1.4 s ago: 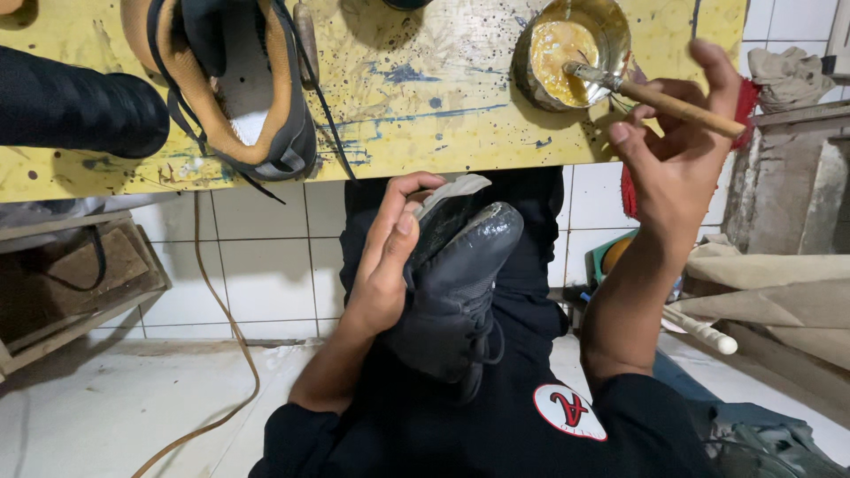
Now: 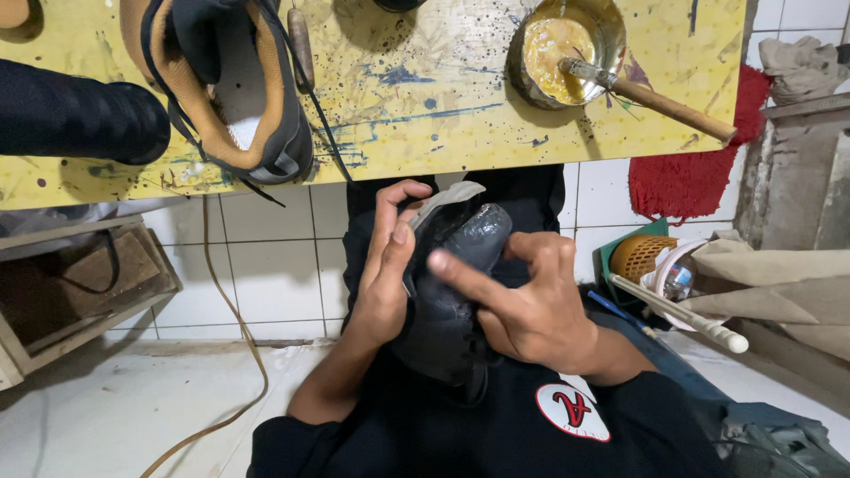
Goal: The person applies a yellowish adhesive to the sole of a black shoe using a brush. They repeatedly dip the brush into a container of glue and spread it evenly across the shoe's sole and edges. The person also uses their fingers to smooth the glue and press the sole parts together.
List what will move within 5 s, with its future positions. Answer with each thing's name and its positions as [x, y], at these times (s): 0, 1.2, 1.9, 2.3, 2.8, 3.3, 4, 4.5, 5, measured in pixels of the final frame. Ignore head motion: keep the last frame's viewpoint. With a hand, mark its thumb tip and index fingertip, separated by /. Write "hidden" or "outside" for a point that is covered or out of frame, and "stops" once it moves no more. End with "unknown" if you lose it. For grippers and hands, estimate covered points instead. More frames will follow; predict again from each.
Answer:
left hand: [405, 226]/[428, 190] [401, 231]/[422, 198] [398, 230]/[419, 200] [396, 228]/[417, 199] [397, 228]/[417, 197] [395, 230]/[416, 202] [395, 234]/[414, 204] [393, 236]/[412, 207] [391, 241]/[409, 210]
right hand: [485, 294]/[442, 258] [515, 341]/[538, 311] [514, 335]/[531, 315] [515, 333]/[537, 313] [520, 334]/[544, 318] [517, 324]/[549, 312] [519, 340]/[552, 317] [507, 361]/[542, 331] [521, 351]/[553, 318]

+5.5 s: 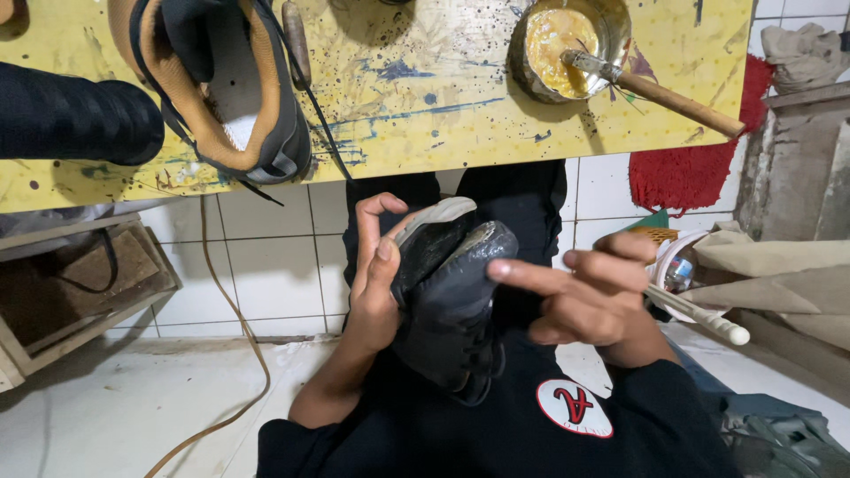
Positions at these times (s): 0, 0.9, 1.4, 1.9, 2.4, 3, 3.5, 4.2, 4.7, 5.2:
black sneaker with tan lining: [446, 300] [450, 301] [451, 302] [450, 301] [445, 301] [446, 302] [446, 303] [443, 280] [450, 259] [452, 261]
left hand: [384, 243]/[403, 210] [386, 243]/[406, 216] [385, 242]/[405, 218] [385, 241]/[402, 217] [386, 243]/[399, 222] [383, 245]/[398, 220] [392, 253]/[401, 225] [375, 264]/[374, 218] [386, 255]/[387, 215] [386, 261]/[390, 225]
right hand: [533, 356]/[561, 318] [548, 339]/[559, 292] [564, 338]/[564, 288] [565, 327]/[556, 275] [568, 337]/[543, 286] [561, 306]/[607, 322] [483, 295]/[496, 274] [448, 294]/[498, 247] [457, 274]/[486, 199] [475, 272]/[475, 226]

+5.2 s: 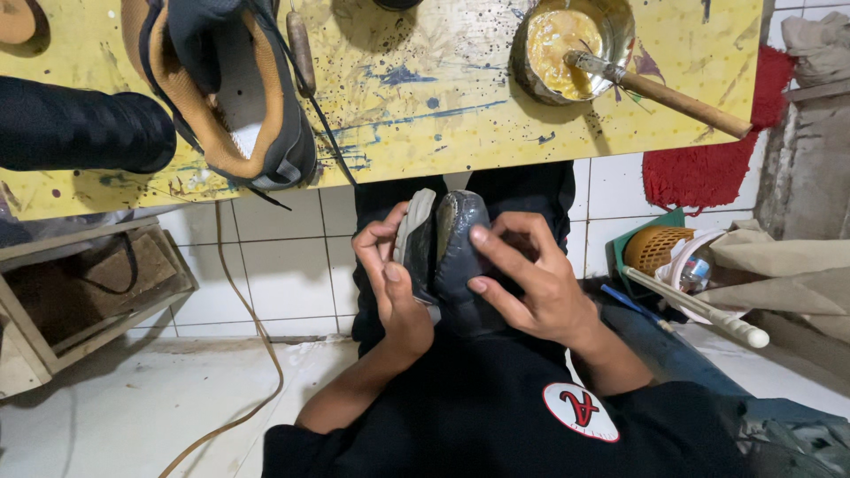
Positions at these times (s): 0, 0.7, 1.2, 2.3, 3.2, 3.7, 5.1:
black sneaker with tan lining: [454, 266] [457, 265] [454, 265] [453, 262] [464, 260] [515, 264] [499, 251]
wooden-handled glue brush: [656, 93] [656, 93] [656, 93] [656, 93] [656, 93] [656, 93] [699, 61]
left hand: [388, 267]/[393, 231] [381, 264]/[389, 232] [379, 262]/[389, 231] [376, 260]/[384, 231] [422, 282]/[414, 180] [475, 299]/[474, 206] [439, 275]/[441, 188]
right hand: [477, 276]/[476, 231] [476, 274]/[483, 222] [477, 270]/[471, 233] [479, 269]/[473, 232] [495, 277]/[555, 258] [689, 123]/[753, 75] [756, 43]/[732, 46]

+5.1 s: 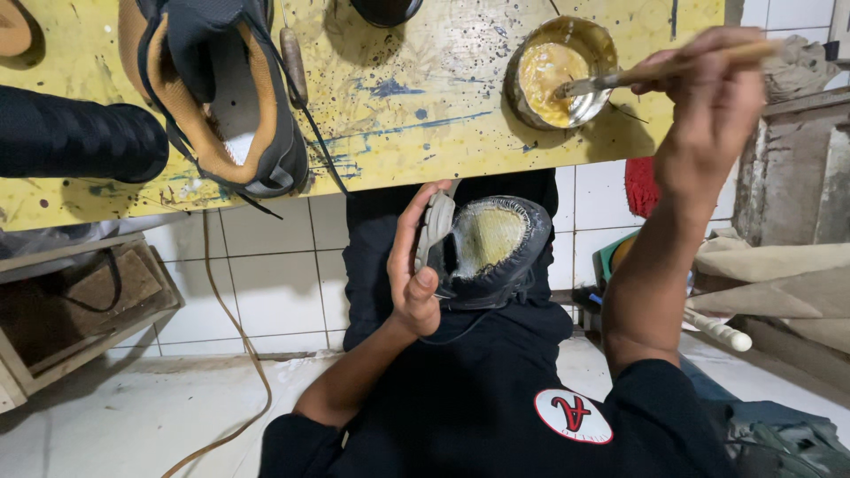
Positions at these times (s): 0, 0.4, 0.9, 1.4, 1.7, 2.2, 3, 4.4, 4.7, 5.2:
black sneaker with tan lining: [486, 250] [484, 250] [483, 252] [468, 261] [464, 263] [473, 258] [470, 259] outside outside outside
wooden-handled glue brush: [667, 69] [666, 65] [704, 97] [569, 194] [548, 185] [504, 189] [520, 191] hidden hidden hidden
left hand: [428, 272]/[429, 190] [425, 273]/[429, 190] [421, 281]/[432, 196] [395, 264]/[423, 191] [389, 254]/[428, 189] [396, 242]/[438, 185] [398, 244]/[435, 180] outside outside [440, 246]/[452, 202]
right hand: [716, 51]/[695, 54] [717, 52]/[695, 55] [760, 68]/[741, 78] [605, 190]/[594, 175] [568, 185]/[555, 173] [510, 190]/[506, 183] [535, 199]/[525, 195] [737, 282]/outside [807, 146]/outside [665, 94]/[773, 82]

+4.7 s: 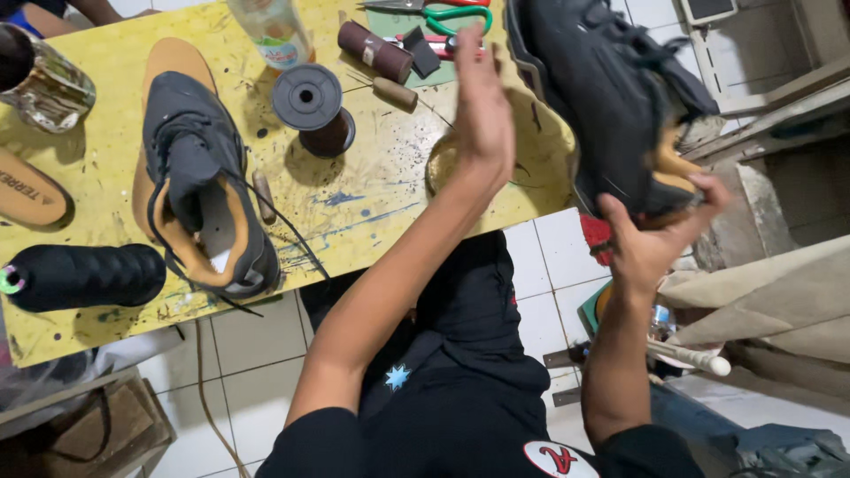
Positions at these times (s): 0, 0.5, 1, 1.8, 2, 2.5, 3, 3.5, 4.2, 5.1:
black sneaker with tan lining: [611, 100] [523, 90] [479, 89] [401, 144] [408, 201] [250, 242] [262, 258] [174, 226] stops
black sneaker with tan lining: [206, 183] [206, 183] [206, 183] [78, 210] [6, 249] outside outside [227, 252] [444, 326] [418, 311]
left hand: [468, 44]/[484, 22] [347, 309]/[356, 276] [280, 381]/[285, 359] [180, 274]/[158, 291] [133, 327]/[104, 346] outside [82, 431]/[29, 475] [204, 427]/[231, 455] [441, 470]/[430, 461] [419, 341]/[433, 272]
right hand: [607, 197]/[694, 181] [524, 175]/[586, 158] [512, 182]/[579, 152] [463, 269]/[557, 220] [499, 289]/[544, 243] [327, 328]/[348, 285] [254, 302]/[254, 287] [342, 320]/[337, 282] [484, 339]/[490, 306] [472, 332]/[476, 282]

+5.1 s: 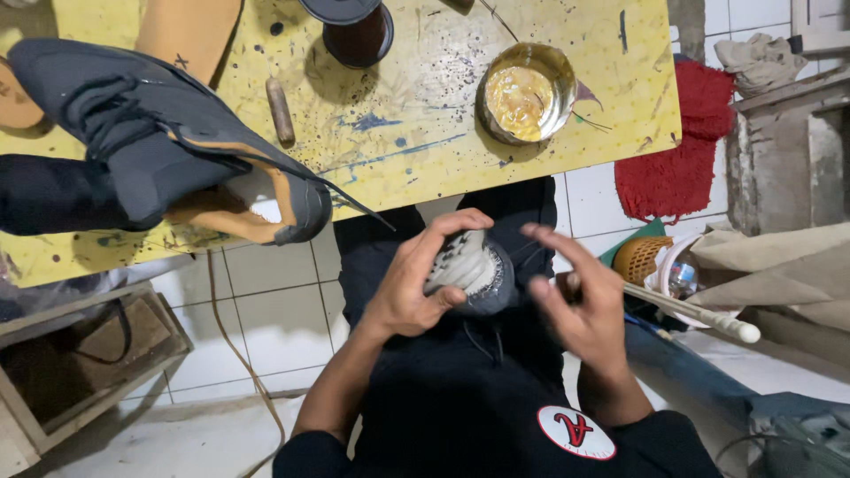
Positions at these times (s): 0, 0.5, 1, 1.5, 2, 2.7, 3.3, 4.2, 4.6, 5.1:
black sneaker with tan lining: [470, 272] [490, 267] [512, 248] [512, 251] [507, 255] [496, 255] [451, 268] [460, 258] [464, 235] [462, 234]
wooden-handled glue brush: [571, 281] [578, 281] [595, 265] [594, 285] [593, 274] [569, 298] [665, 243] [621, 48] [651, 44] [658, 78]
left hand: [466, 307]/[480, 222] [520, 341]/[500, 237] [554, 313]/[501, 236] [546, 322]/[495, 243] [532, 319]/[488, 239] [491, 309]/[486, 218] [396, 251]/[459, 226] [401, 218]/[467, 206] [410, 186]/[470, 179] [406, 188]/[468, 179]
right hand: [517, 292]/[524, 235] [519, 322]/[537, 241] [542, 251]/[558, 224] [548, 243]/[547, 236] [524, 306]/[542, 245] [499, 324]/[520, 254] [711, 250]/[657, 200] [588, 24]/[594, 45] [652, 17]/[635, 45] [675, 56]/[667, 74]

